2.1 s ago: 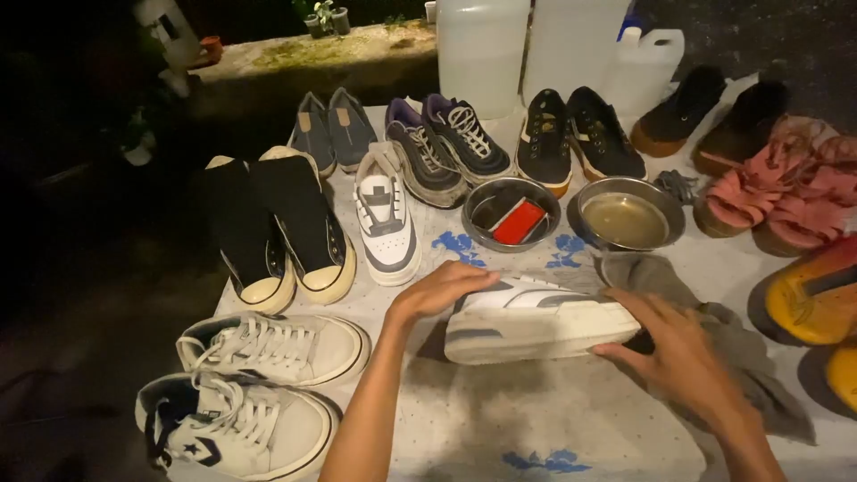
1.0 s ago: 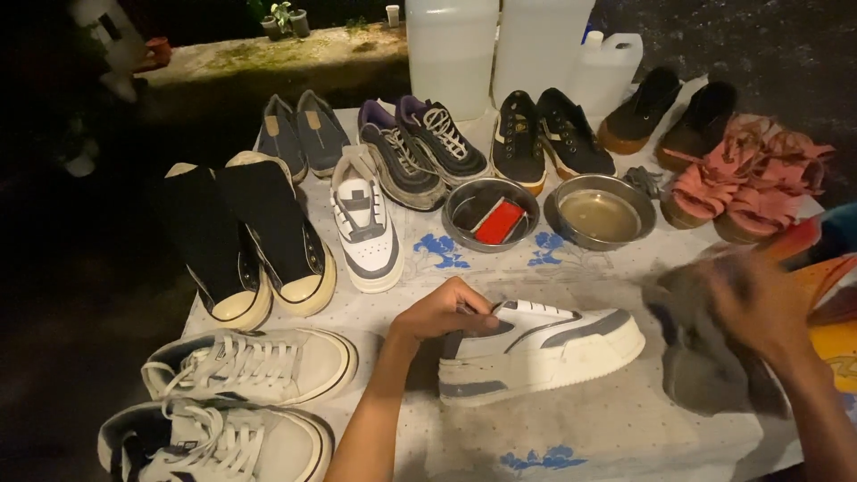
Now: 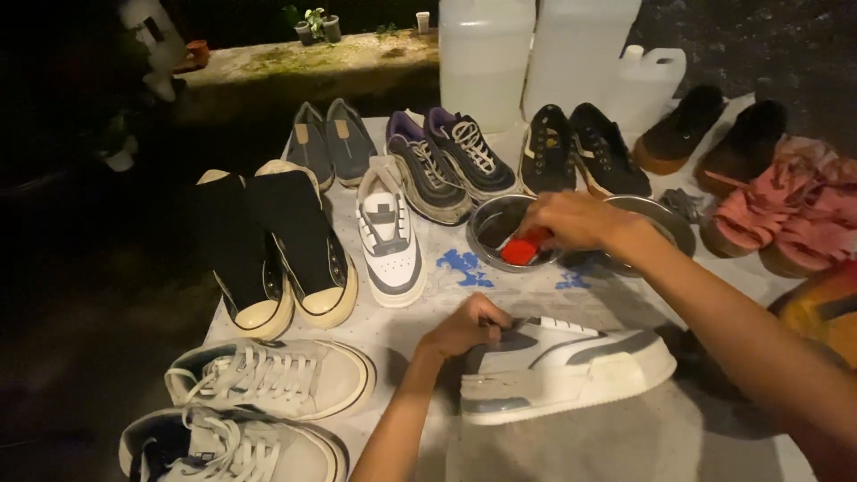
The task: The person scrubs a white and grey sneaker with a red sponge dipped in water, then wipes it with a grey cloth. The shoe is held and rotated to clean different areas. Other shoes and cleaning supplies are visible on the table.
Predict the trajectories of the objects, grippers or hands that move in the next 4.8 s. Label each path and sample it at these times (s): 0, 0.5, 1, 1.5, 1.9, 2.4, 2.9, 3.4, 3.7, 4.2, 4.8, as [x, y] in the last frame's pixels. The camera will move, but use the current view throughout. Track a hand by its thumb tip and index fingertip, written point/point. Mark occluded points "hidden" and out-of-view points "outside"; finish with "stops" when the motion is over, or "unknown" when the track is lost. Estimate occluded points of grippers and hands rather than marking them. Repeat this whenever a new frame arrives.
white and grey sneaker: [562, 370] [563, 367] [564, 368] [565, 368] [564, 370] [564, 369] [564, 366] [556, 352] stops
red scrubbing sponge brush: [524, 248] [521, 249] [525, 239] [518, 224] [519, 210] [509, 230] [523, 215] stops
left hand: [504, 333]/[509, 331] [508, 330]/[515, 330] [506, 332]/[514, 333] [505, 328]/[511, 337] [510, 340]/[512, 334] [509, 333]/[512, 332] [505, 312]/[495, 329] [501, 299]/[501, 321] [470, 227]/[510, 212] [566, 210]/[583, 238] [595, 222]/[572, 237]
right hand: [540, 248]/[529, 239] [537, 242]/[518, 238] [544, 241]/[532, 232] [534, 247]/[514, 221] [527, 229]/[513, 202] [532, 231]/[498, 218] [573, 218]/[538, 161] [577, 205]/[559, 168] [608, 191]/[525, 187] [603, 192]/[515, 176] [641, 155]/[546, 141]

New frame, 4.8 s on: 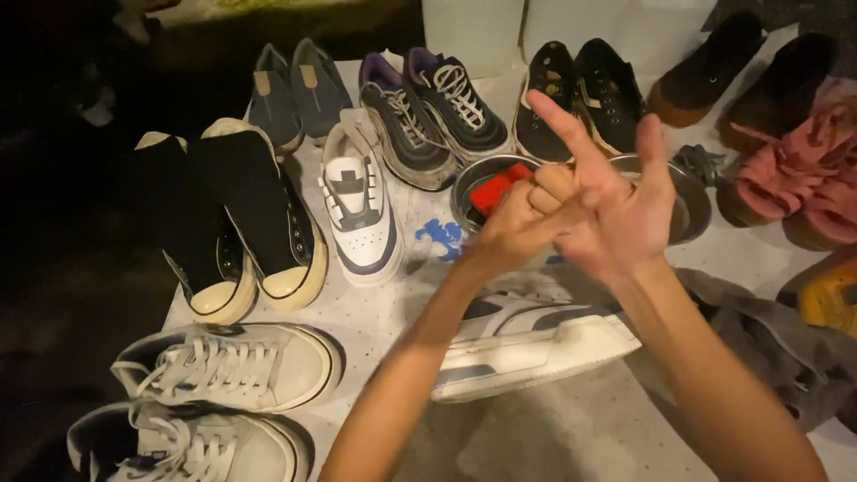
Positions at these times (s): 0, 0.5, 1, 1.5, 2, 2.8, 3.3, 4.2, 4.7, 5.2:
red scrubbing sponge brush: [498, 189] [498, 189] [496, 192] [492, 159] [512, 155] [504, 178] [503, 174] [500, 148] [535, 105] [501, 157]
left hand: [589, 202]/[561, 218] [577, 193]/[575, 219] [450, 145]/[448, 109] [442, 149]/[454, 124] [453, 195]/[462, 182] [440, 198]/[452, 185] [438, 243]/[449, 235] [401, 259]/[420, 247] [416, 273]/[430, 256] [431, 267]/[444, 255]
right hand: [653, 117]/[532, 97] [585, 130]/[510, 154] [521, 199]/[501, 176] [500, 178]/[490, 152] [514, 181]/[501, 152] [512, 196]/[503, 169] [512, 194]/[500, 167] [514, 168]/[500, 138] [545, 140]/[545, 92] [510, 177]/[501, 147]

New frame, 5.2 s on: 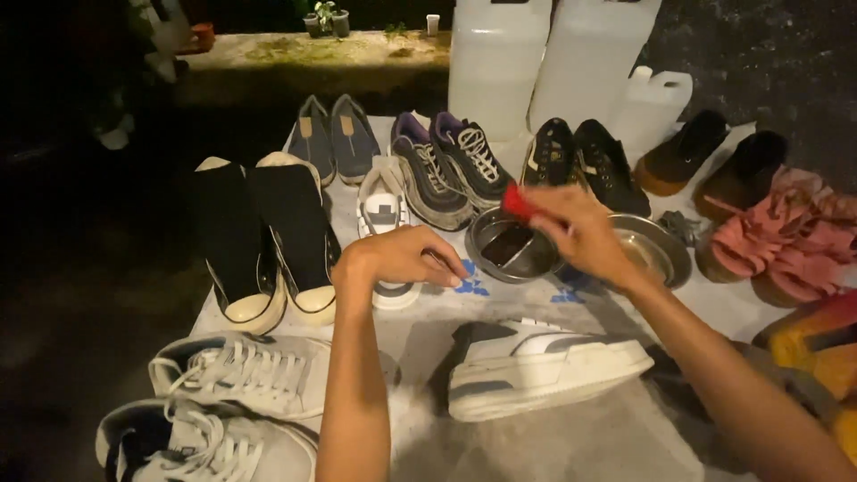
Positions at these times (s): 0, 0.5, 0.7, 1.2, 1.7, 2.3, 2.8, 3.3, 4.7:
red scrubbing sponge brush: [521, 204] [510, 224] [507, 228] [508, 222] [514, 226] [607, 200] [635, 247] [635, 246] [648, 227]
left hand: [460, 290]/[470, 282] [442, 285]/[454, 273] [441, 284]/[453, 272] [439, 281]/[451, 269] [439, 283]/[450, 272] [448, 286]/[457, 275] [452, 288]/[461, 278] [453, 286]/[463, 279] [472, 293]/[479, 290]
right hand: [527, 221]/[521, 195] [521, 238]/[510, 215] [514, 238]/[499, 220] [513, 241]/[499, 222] [522, 241]/[499, 213] [603, 217]/[602, 170] [631, 261]/[625, 238] [631, 261]/[628, 235] [647, 244]/[650, 205]

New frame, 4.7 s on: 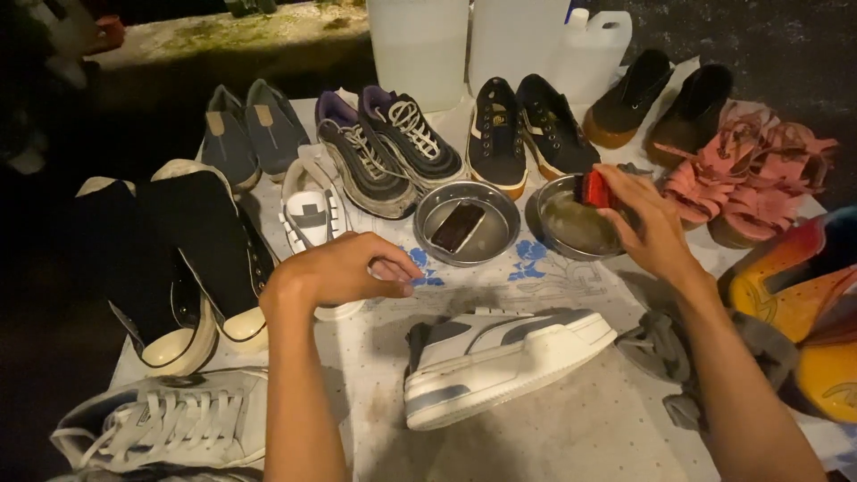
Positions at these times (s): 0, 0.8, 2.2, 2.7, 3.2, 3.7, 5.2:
red scrubbing sponge brush: [595, 190] [606, 188] [612, 197] [629, 174] [638, 168] [656, 153] [783, 57]
left hand: [411, 296]/[421, 289] [424, 302]/[431, 294] [433, 307]/[444, 295] [443, 314]/[455, 296] [439, 320]/[452, 302] [451, 318]/[461, 299] [491, 336]/[486, 318]
right hand: [596, 208]/[593, 166] [599, 203]/[601, 158] [594, 221]/[606, 161] [601, 188]/[624, 147] [604, 179]/[637, 136] [629, 161]/[661, 121] [747, 78]/outside

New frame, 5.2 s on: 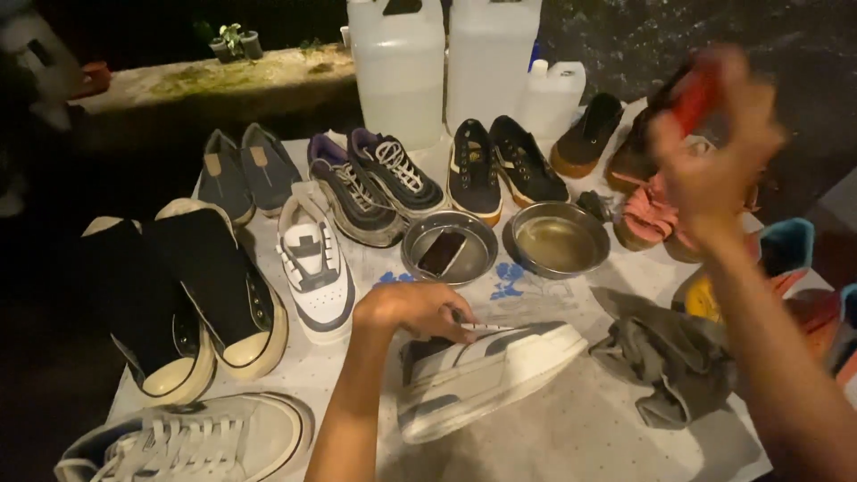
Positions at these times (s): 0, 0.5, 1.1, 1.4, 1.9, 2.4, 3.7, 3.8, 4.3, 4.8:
white and grey sneaker: [487, 375] [497, 375] [498, 380] [482, 374] [495, 380] [478, 380] [466, 395] stops
red scrubbing sponge brush: [694, 98] [588, 199] [601, 221] [589, 221] [583, 232] [588, 345] [479, 432] [482, 434] stops
left hand: [477, 341]/[472, 328] [481, 351]/[478, 325] [492, 370]/[494, 311] [466, 372]/[494, 333] [475, 385]/[505, 332] [465, 321]/[504, 333] [438, 331]/[490, 332] [440, 333]/[492, 333] stops
right hand: [670, 113]/[700, 52] [565, 217]/[583, 183] [579, 224]/[598, 199] [568, 226]/[587, 203] [565, 244]/[586, 205] [571, 373]/[596, 302] [463, 471]/[465, 418] [469, 468]/[469, 418] [465, 478]/[469, 420] [466, 460]/[465, 416]

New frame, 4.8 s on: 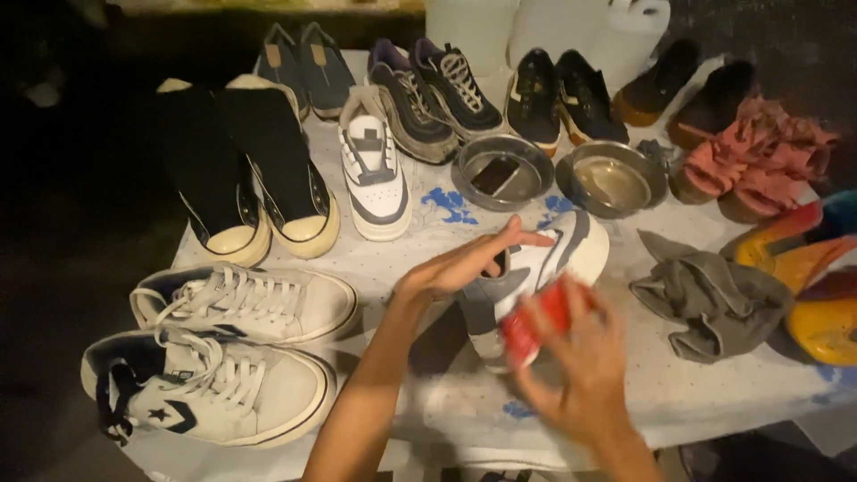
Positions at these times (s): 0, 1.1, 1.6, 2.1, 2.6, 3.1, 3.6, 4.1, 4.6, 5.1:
red scrubbing sponge brush: [538, 323] [536, 328] [545, 319] [545, 322] [551, 317] [570, 307] [570, 315] [554, 339] [549, 335] [566, 322]
left hand: [515, 214]/[557, 242] [506, 208]/[553, 242] [508, 212]/[553, 242] [506, 211]/[554, 241] [508, 213]/[555, 243] [505, 212]/[555, 242] stops
right hand: [512, 346]/[527, 297] [491, 366]/[514, 312] [513, 355]/[535, 303] [513, 347]/[524, 308] [522, 348]/[539, 301] [540, 340]/[547, 293] [542, 344]/[555, 298] [525, 370]/[545, 328] [521, 380]/[537, 333] [541, 356]/[558, 314]

